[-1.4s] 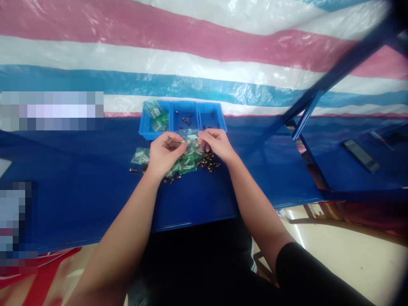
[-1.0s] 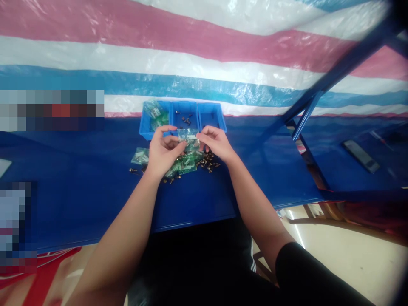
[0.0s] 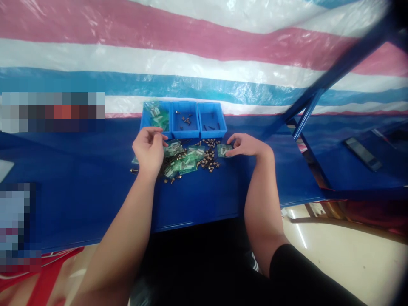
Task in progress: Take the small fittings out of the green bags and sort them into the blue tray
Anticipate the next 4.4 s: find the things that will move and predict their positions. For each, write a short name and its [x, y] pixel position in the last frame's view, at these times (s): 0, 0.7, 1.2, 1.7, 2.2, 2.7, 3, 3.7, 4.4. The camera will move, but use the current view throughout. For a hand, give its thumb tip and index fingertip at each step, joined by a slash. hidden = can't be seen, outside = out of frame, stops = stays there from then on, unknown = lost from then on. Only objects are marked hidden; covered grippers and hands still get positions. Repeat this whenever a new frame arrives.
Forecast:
small green plastic bag: [224, 150] [204, 139] [191, 143] stops
left hand: [160, 132]/[161, 131] [184, 141]/[184, 138] [186, 143]/[183, 144] [186, 143]/[184, 141] [186, 141]/[185, 143] [186, 142]/[185, 145] [187, 143]/[186, 147] [187, 142]/[186, 145] [185, 139]/[184, 141]
right hand: [227, 152]/[230, 145] [199, 144]/[204, 140] [196, 144]/[197, 140] [198, 145]/[194, 137] [198, 144]/[194, 137] [198, 144]/[195, 134] [198, 143]/[196, 134] [197, 144]/[195, 134] [199, 141]/[199, 138]

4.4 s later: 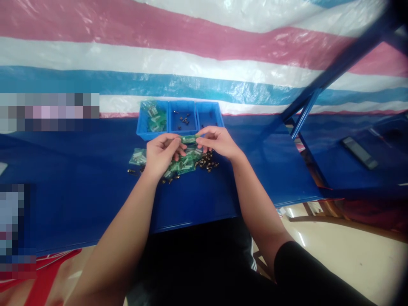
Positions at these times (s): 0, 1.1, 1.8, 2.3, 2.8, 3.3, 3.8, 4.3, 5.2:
left hand: [182, 139]/[181, 141] [187, 145]/[183, 143] [186, 144]/[177, 136] [188, 144]/[181, 132] [188, 145]/[182, 138] [188, 146]/[183, 138] [189, 146]/[184, 138] [184, 142]/[179, 131] [183, 141]/[180, 140]
right hand: [196, 141]/[196, 138] [194, 143]/[201, 138] [195, 143]/[203, 137] [195, 142]/[204, 134] [192, 145]/[202, 136] [192, 145]/[202, 135] [190, 145]/[198, 134] [192, 143]/[194, 132] [192, 144]/[196, 140]

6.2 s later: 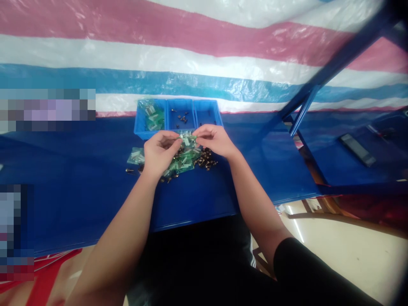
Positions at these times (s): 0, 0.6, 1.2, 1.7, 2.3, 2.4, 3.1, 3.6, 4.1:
right hand: [195, 141]/[193, 137] [192, 139]/[189, 128] [192, 133]/[192, 134] [192, 139]/[195, 140] [191, 139]/[195, 136] [191, 137]/[194, 135] [192, 136]/[194, 137] [192, 137]/[193, 137] [192, 139]/[197, 135]

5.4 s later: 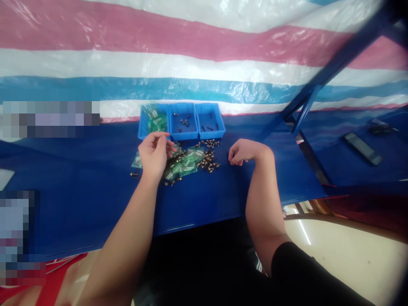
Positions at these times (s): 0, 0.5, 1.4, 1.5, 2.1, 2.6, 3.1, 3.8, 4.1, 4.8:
small black fitting: [231, 162] [218, 156] [191, 143] stops
left hand: [166, 135]/[169, 137] [180, 143]/[182, 141] [188, 148]/[188, 145] stops
right hand: [233, 164]/[232, 163] [199, 163]/[199, 162] [193, 146]/[191, 143] stops

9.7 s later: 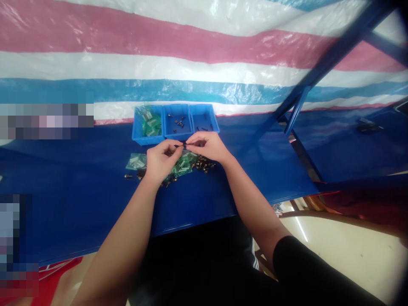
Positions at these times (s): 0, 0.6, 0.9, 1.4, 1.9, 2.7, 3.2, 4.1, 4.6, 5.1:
small black fitting: hidden hidden hidden [203, 144] [193, 143] [204, 127] [186, 147] stops
right hand: [187, 148]/[187, 145] [204, 125]/[203, 121] [207, 133]/[204, 137] [206, 147]/[203, 145] [197, 144]/[196, 144] [205, 124]/[210, 128] [187, 149]/[187, 150] [185, 150]/[187, 147] stops

